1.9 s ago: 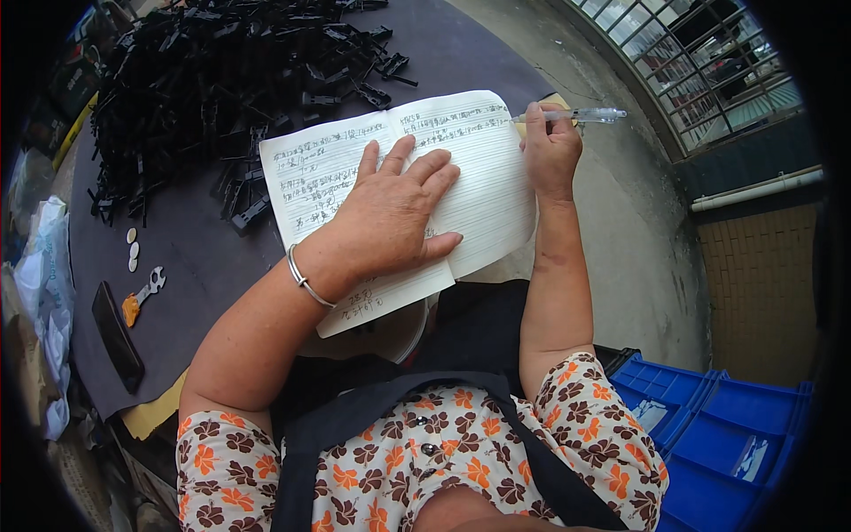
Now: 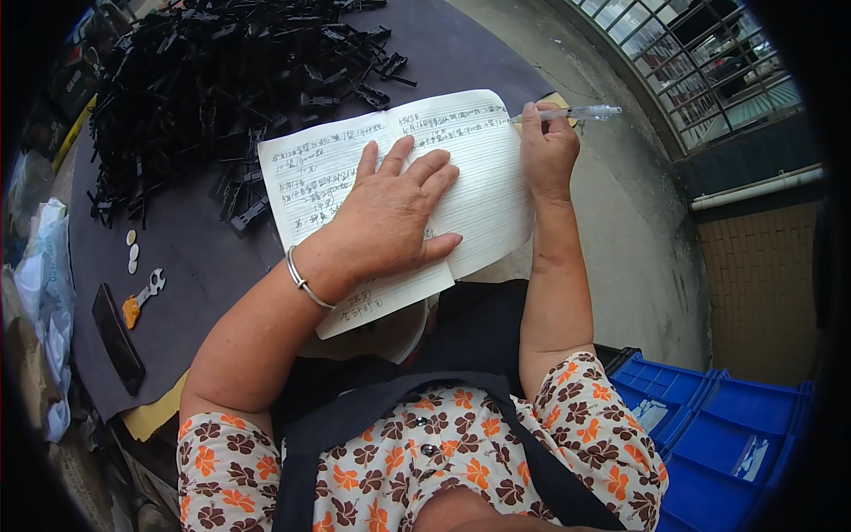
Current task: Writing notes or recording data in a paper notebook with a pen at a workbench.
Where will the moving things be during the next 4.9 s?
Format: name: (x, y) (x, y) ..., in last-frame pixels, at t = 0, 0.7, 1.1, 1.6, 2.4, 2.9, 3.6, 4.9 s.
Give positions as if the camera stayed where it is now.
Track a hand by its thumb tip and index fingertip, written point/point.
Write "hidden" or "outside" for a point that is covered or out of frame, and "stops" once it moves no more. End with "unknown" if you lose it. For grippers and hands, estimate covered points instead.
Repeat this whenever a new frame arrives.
clear plastic pen: (565, 114) (565, 114) (566, 111) (593, 140) (485, 169) stops
right hand: (526, 103)/(524, 109) (527, 103)/(524, 110) (530, 103)/(529, 112) (558, 103)/(545, 99) (436, 150)/(436, 137) (435, 155)/(432, 148) stops

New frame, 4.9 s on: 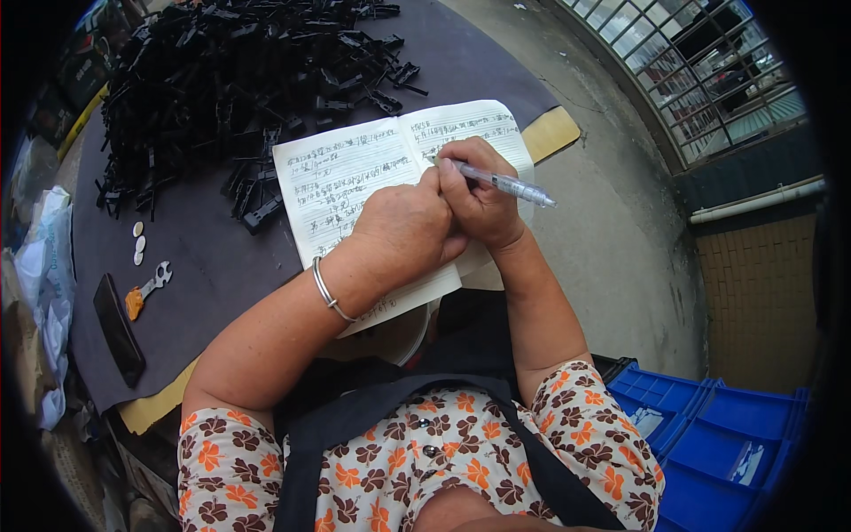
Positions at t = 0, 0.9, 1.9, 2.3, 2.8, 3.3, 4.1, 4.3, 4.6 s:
clear plastic pen: (491, 180) (516, 155) (507, 144) (517, 140) (514, 138) (522, 142) (519, 142) (518, 139) (542, 144)
left hand: (457, 234)/(437, 195) (461, 232)/(443, 184) (465, 233)/(442, 188) (465, 232)/(442, 190) (463, 236)/(446, 185) (464, 236)/(446, 185) (465, 232)/(443, 186) (465, 234)/(443, 188) (462, 215)/(445, 180)
right hand: (446, 161)/(444, 157) (471, 141)/(465, 142) (460, 143)/(463, 144) (472, 136)/(471, 141) (466, 139)/(469, 143) (478, 137)/(478, 140) (474, 139)/(475, 144) (472, 138)/(475, 142) (502, 127)/(489, 134)

